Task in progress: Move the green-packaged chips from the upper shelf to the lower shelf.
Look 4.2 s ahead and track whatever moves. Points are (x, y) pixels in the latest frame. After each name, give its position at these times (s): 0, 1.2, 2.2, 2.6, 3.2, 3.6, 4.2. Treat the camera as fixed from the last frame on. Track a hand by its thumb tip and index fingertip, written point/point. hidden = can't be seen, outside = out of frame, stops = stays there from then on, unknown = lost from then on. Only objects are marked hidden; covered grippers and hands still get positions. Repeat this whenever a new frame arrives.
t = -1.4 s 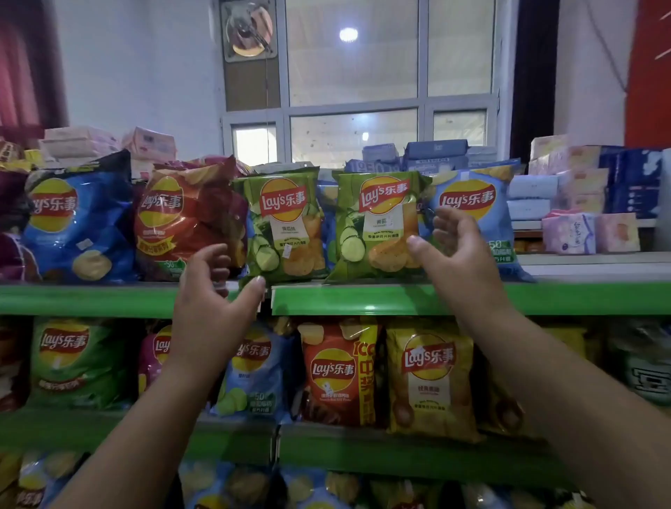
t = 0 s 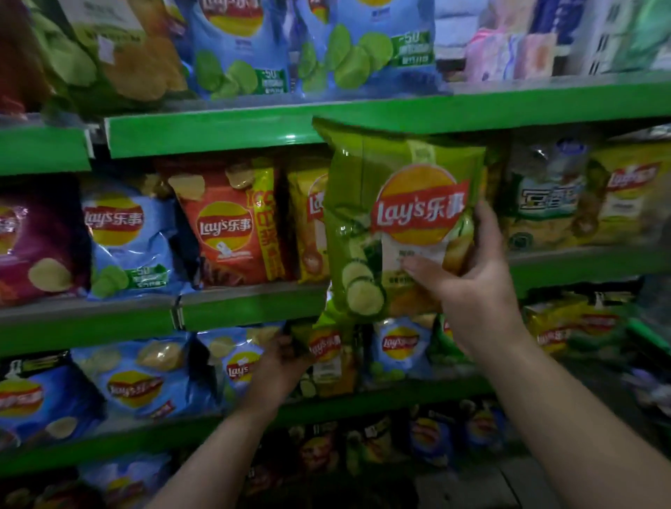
green cucumber Lay's bag: (404, 226) (510, 366) (400, 345) (389, 340) stops
light blue lime Lay's bag: (401, 348) (431, 343) (266, 378) (161, 340) (14, 251) outside outside
light blue lime Lay's bag: (239, 364) (239, 364) (239, 364) (242, 366) (248, 369) (233, 387) (213, 52)
left hand: (309, 362)/(293, 348) (395, 331)/(374, 316) (243, 375)/(224, 345) (155, 324)/(129, 288) (65, 251)/(28, 207) outside outside
right hand: (407, 256)/(463, 188) (499, 374)/(517, 349) (398, 341)/(405, 327) (271, 372)/(284, 338) (246, 366)/(265, 343) (240, 371)/(252, 336) outside

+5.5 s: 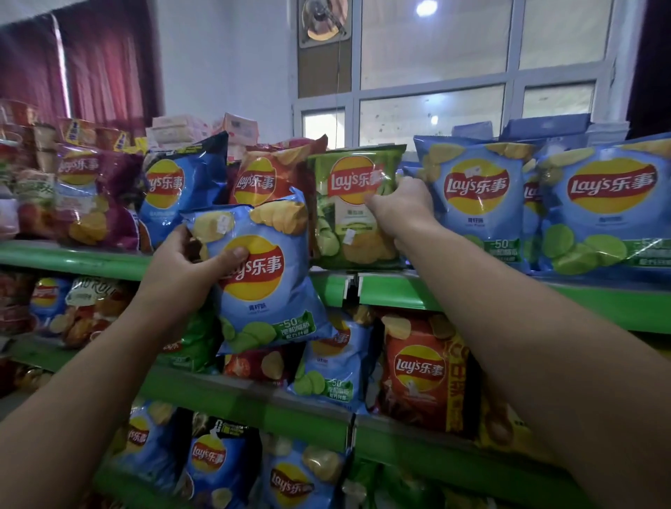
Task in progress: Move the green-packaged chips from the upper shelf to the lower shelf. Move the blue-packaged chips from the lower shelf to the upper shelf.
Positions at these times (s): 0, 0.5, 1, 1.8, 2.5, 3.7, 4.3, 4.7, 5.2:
green cucumber Lay's bag: (356, 205) (414, 137) (493, 216) (466, 313) outside outside stops
light blue lime Lay's bag: (257, 275) (278, 251) (360, 197) (363, 210) (362, 225) stops
red Lay's bag with yellow stripe: (421, 373) (421, 373) (421, 373) (421, 373) (421, 373) (421, 373) (424, 371) (383, 388) (269, 473)
left hand: (243, 246)/(226, 221) (263, 219)/(246, 194) (350, 155)/(321, 150) (352, 187)/(337, 190) (292, 363)/(299, 359) (290, 425)/(290, 418) (436, 382)/(392, 329) (393, 397)/(359, 351) (278, 484)/(242, 431)
right hand: (366, 192)/(373, 194) (447, 100)/(459, 105) (544, 175)/(548, 176) (500, 283)/(503, 279) outside/(428, 503) (422, 505)/outside (485, 485)/(482, 501) (459, 447)/(464, 428) (360, 458)/(365, 448)

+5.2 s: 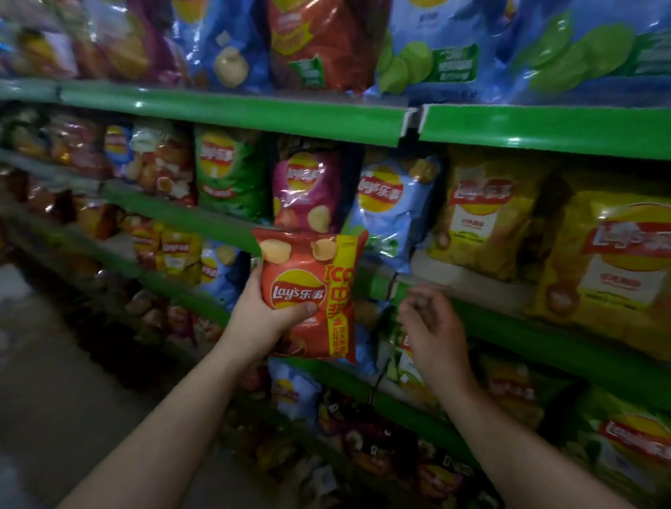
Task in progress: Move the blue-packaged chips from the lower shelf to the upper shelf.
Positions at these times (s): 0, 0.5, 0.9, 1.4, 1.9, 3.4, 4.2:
red Lay's bag with yellow stripe: (307, 294) (114, 307) (54, 281) (81, 255) (98, 236) (122, 229) (87, 214)
yellow classic Lay's bag: (180, 255) (180, 255) (180, 255) (176, 248) (178, 253) (168, 258) (119, 236)
left hand: (316, 307)/(286, 264) (137, 319)/(96, 292) (74, 290)/(31, 270) (95, 266)/(68, 250) (109, 249)/(101, 233) (162, 251)/(162, 243) (120, 154)/(113, 140)
right hand: (397, 302)/(404, 294) (228, 299)/(231, 287) (156, 270)/(168, 263) (164, 246)/(191, 243) (180, 240)/(197, 246) (180, 252)/(183, 245) (131, 228)/(140, 221)

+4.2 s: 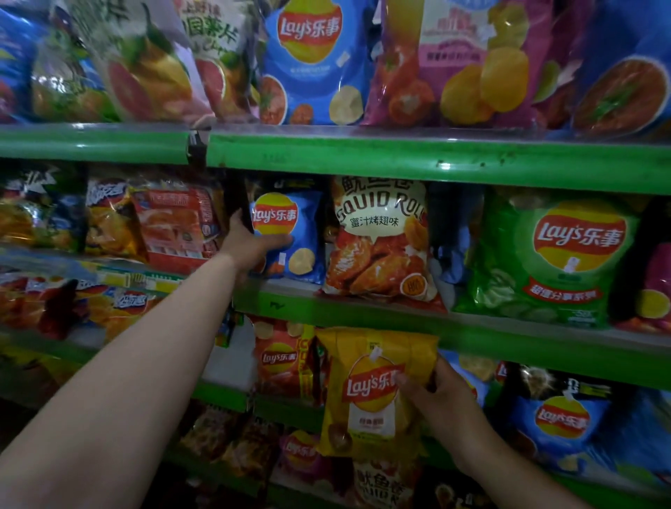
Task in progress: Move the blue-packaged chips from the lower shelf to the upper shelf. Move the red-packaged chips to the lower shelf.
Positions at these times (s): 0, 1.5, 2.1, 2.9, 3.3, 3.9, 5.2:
yellow classic Lay's bag: (374, 390) outside outside outside stops
blue Lay's bag with black top: (285, 231) (592, 348) outside outside outside outside outside
left hand: (290, 239)/(244, 213) (583, 370)/(526, 281) outside outside outside outside outside
right hand: (394, 372)/(398, 354) outside outside outside outside outside outside

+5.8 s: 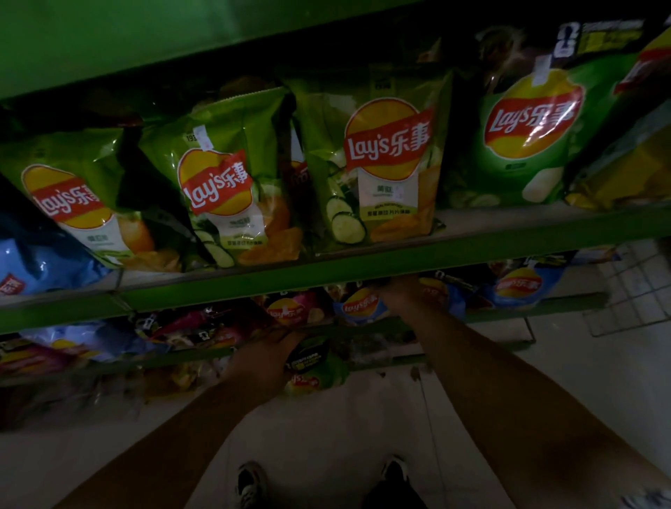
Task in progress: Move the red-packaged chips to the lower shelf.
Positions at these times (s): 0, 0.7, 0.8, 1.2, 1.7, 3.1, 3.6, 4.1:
blue Lay's bag with black top: (359, 301) hidden hidden hidden hidden (376, 304) stops
green Lay's bag with black top: (311, 367) (461, 378) (544, 404) hidden hidden hidden hidden hidden
yellow classic Lay's bag: (631, 168) (631, 168) (631, 168) (631, 168) (611, 140) (521, 207) (670, 46) hidden
left hand: (292, 368)/(303, 325) (416, 360)/(414, 271) (459, 361)/(457, 257) outside outside outside/(666, 91) unknown
right hand: (370, 281)/(381, 274) (432, 367)/(428, 300) (468, 361)/(467, 297) outside outside outside unknown

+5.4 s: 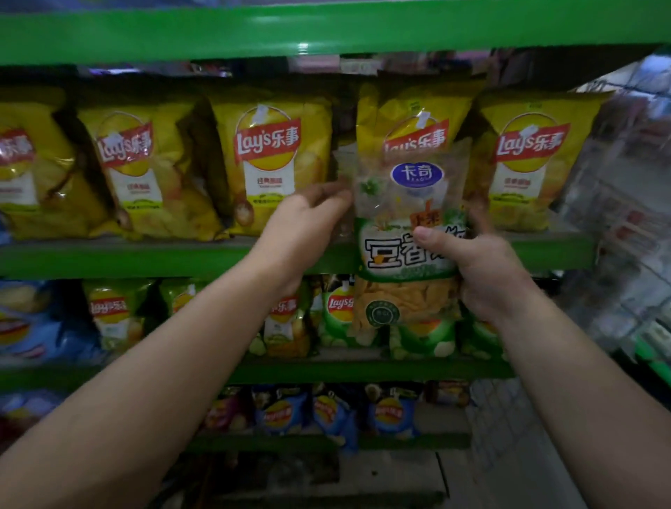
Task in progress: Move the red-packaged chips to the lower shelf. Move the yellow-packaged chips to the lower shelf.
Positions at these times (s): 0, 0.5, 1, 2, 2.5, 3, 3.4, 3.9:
clear and green rice cracker bag: (409, 244) (290, 269) (93, 319) outside outside outside outside outside
left hand: (346, 191)/(348, 186) (275, 274)/(224, 215) (31, 335)/outside outside outside outside outside outside
right hand: (414, 232)/(431, 192) (289, 252)/(291, 222) (189, 246)/(177, 245) outside outside/(17, 317) outside outside outside

